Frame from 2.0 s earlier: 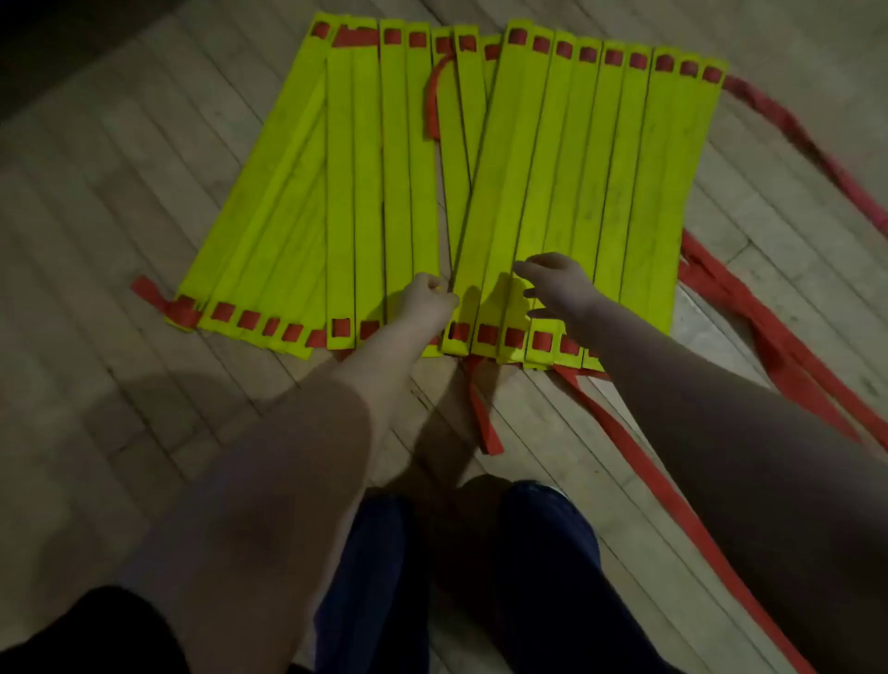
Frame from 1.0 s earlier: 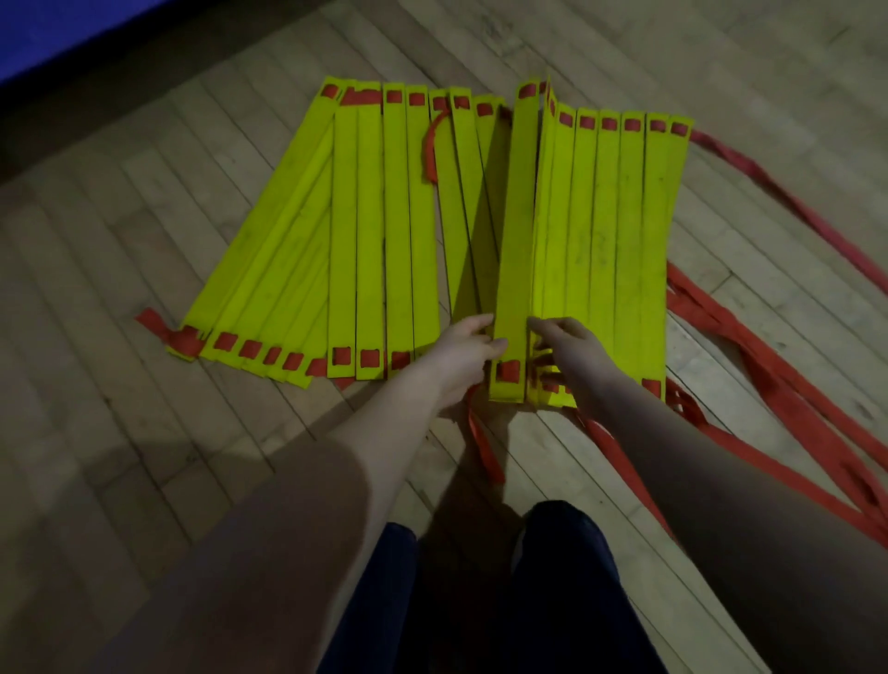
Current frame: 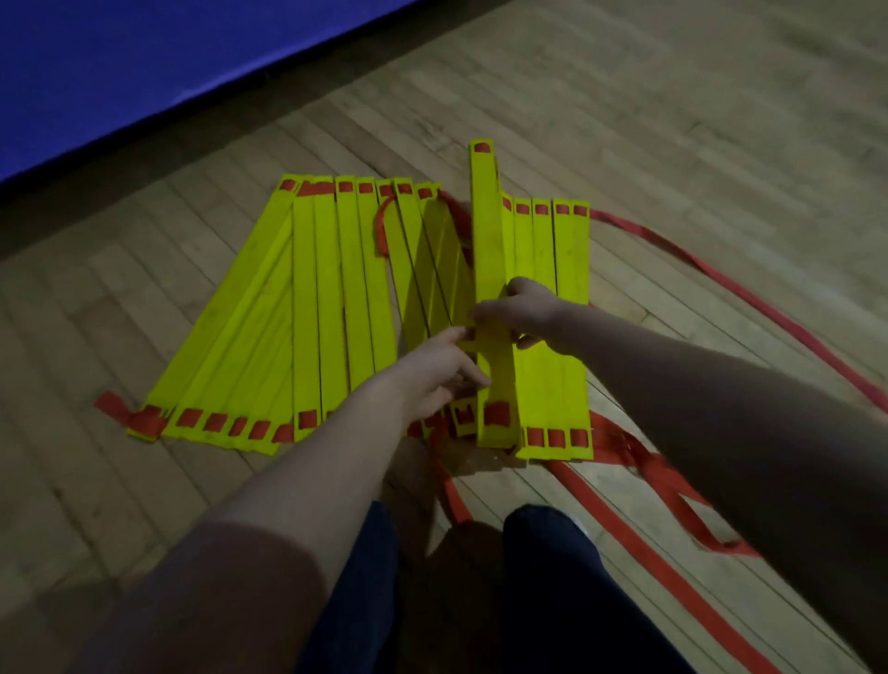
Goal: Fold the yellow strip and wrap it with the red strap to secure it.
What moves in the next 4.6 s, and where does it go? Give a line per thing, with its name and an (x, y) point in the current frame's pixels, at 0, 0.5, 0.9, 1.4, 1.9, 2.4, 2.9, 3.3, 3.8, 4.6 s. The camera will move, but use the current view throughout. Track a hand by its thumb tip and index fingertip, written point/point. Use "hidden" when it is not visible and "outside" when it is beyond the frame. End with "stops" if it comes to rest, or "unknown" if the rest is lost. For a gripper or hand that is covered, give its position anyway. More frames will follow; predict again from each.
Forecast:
yellow slat agility ladder with red straps: (516, 317) (503, 334) (501, 344) (497, 348) (484, 355) (480, 353) (475, 363) (475, 369) (477, 368) (481, 380)
left hand: (483, 382)/(492, 338) (505, 313)/(487, 314) (482, 326)/(485, 333) (490, 328)/(487, 348) (476, 313)/(455, 338) (488, 338)/(479, 357) (470, 356)/(485, 365) (483, 324)/(463, 355) (489, 310)/(457, 351) (497, 364)/(494, 374)
right hand: (467, 310)/(493, 303) (469, 353)/(485, 360) (489, 363)/(500, 330) (469, 370)/(460, 379) (476, 375)/(492, 389) (461, 382)/(465, 382) (485, 380)/(499, 365) (473, 382)/(481, 384) (471, 378)/(476, 366) (505, 367)/(503, 352)

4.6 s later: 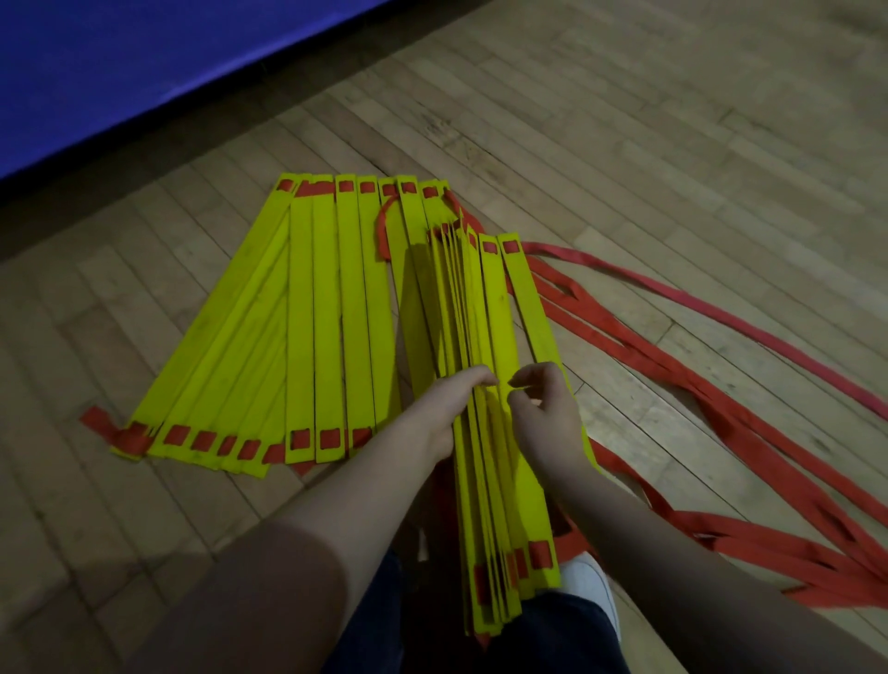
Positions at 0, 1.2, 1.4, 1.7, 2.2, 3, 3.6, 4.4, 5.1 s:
yellow slat agility ladder with red straps: (486, 403) (471, 403) (467, 403) (466, 408) (463, 399) (424, 368) (389, 341) (379, 346) (428, 332)
left hand: (503, 385)/(500, 396) (489, 333)/(461, 376) (502, 363)/(504, 387) (483, 397)/(491, 403) (481, 377)/(485, 389) (470, 326)/(436, 346) (428, 346)/(403, 342) (421, 358)/(393, 348) (464, 329)/(464, 342)
right hand: (512, 390)/(510, 374) (497, 372)/(491, 394) (485, 380)/(477, 395) (505, 418)/(510, 399) (503, 385)/(503, 391) (510, 511)/(510, 510) (558, 427)/(574, 424) (561, 428)/(573, 438) (464, 508)/(454, 469)

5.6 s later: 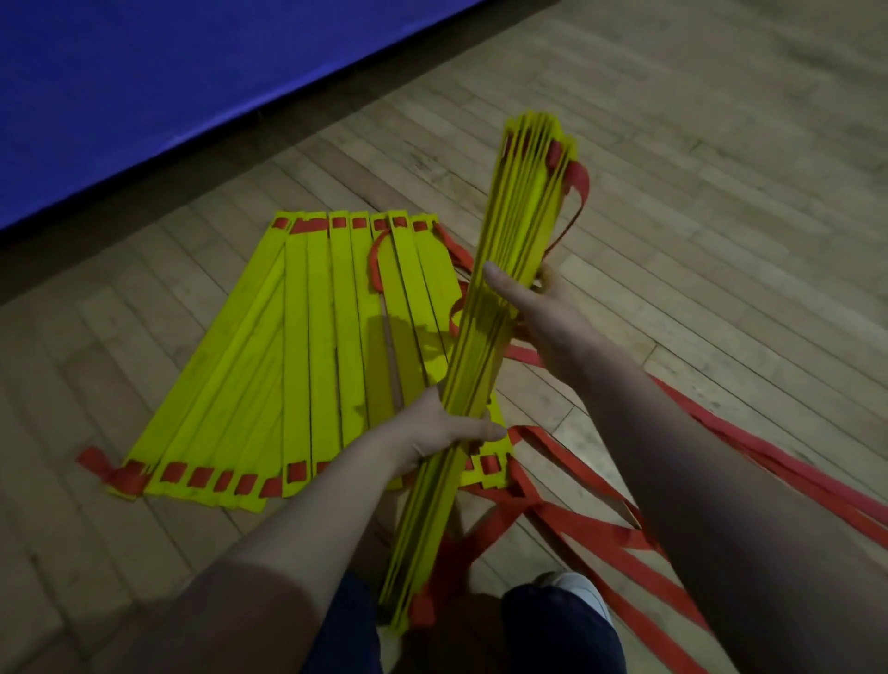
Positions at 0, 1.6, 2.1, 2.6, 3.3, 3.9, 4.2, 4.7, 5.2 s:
yellow slat agility ladder with red straps: (479, 354) (433, 432) (420, 345) (447, 317) (436, 287) (504, 380) hidden (520, 440) (329, 469)
left hand: (514, 437)/(484, 420) (528, 322)/(477, 232) (470, 294)/(460, 254) (480, 300)/(467, 254) (509, 212)/(476, 142) (667, 267)/(657, 79) unknown
right hand: (478, 269)/(488, 266) (422, 198)/(365, 115) unknown

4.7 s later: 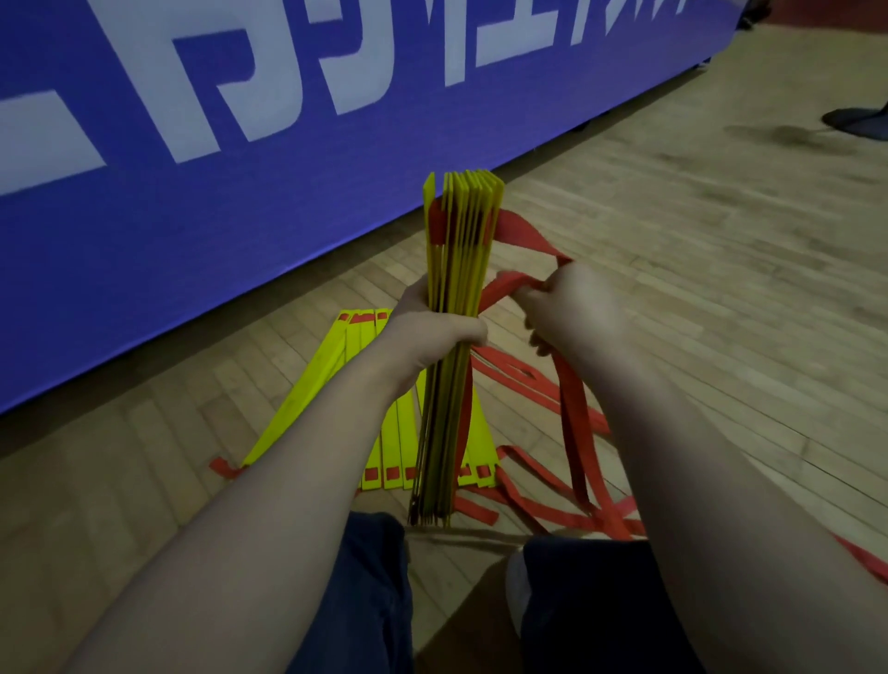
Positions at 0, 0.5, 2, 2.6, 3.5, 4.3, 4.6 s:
yellow slat agility ladder with red straps: (448, 347) (403, 366) (387, 367) (401, 372) (377, 350) (392, 382) (378, 340)
left hand: (480, 340)/(466, 314) (428, 349)/(417, 322) (431, 299)/(398, 255) (442, 320)/(410, 265) (404, 288)/(387, 252) (428, 292)/(401, 269) (442, 280)/(400, 234)
right hand: (503, 274)/(531, 314) (454, 254)/(511, 245) (441, 265)/(395, 168) (443, 275)/(391, 210) (414, 278)/(421, 297) (444, 257)/(419, 253) (435, 259)/(420, 256)

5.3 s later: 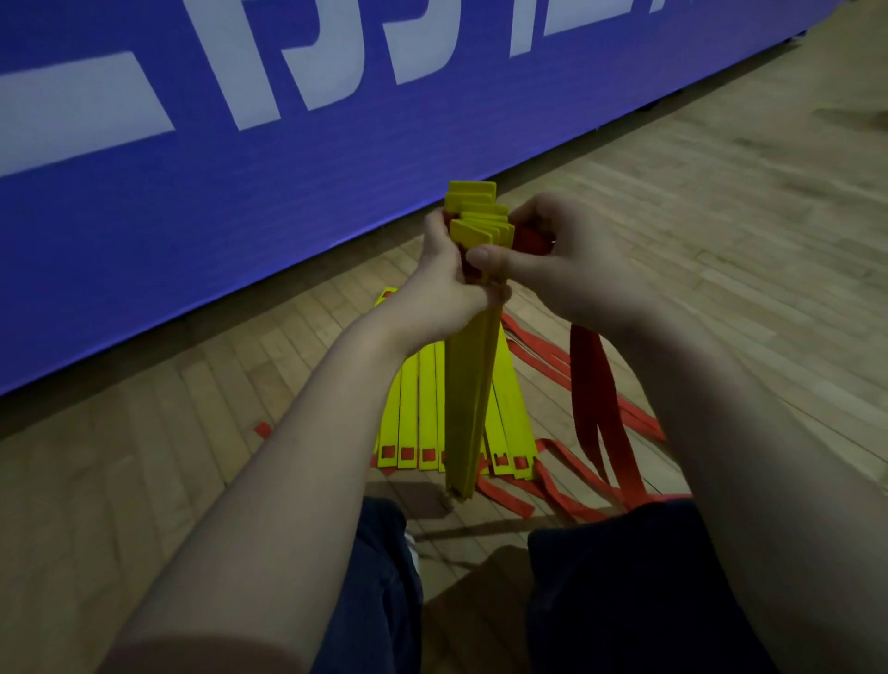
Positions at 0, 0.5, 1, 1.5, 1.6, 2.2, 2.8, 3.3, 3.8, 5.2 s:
yellow slat agility ladder with red straps: (472, 341) (463, 338) (513, 353) (534, 361) (526, 359) (523, 351) (478, 352) (466, 336) (474, 336) (523, 304)
left hand: (514, 289)/(467, 222) (493, 239)/(482, 224) (523, 290)/(504, 244) (592, 293)/(580, 246) (609, 301)/(591, 263) (603, 256)/(591, 242) (569, 231)/(567, 283) (539, 213)/(521, 242) (569, 251)/(489, 216) (546, 233)/(508, 193)
right hand: (466, 249)/(501, 233) (438, 247)/(480, 226) (514, 233)/(525, 221) (545, 224)/(528, 213) (554, 215)/(525, 209) (583, 190)/(539, 196) (549, 236)/(547, 254) (545, 253)/(581, 251) (504, 221)/(550, 247) (544, 173)/(572, 217)

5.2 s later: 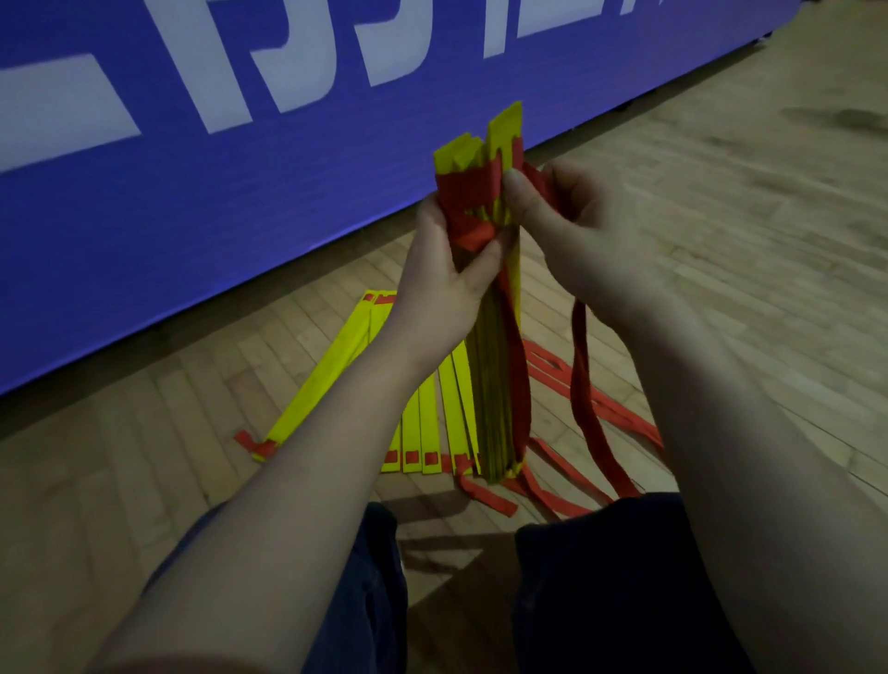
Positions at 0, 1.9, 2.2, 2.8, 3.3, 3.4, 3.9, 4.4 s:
yellow slat agility ladder with red straps: (490, 306) hidden (460, 319) (444, 320) (457, 310) (459, 308) (495, 294) (481, 298)

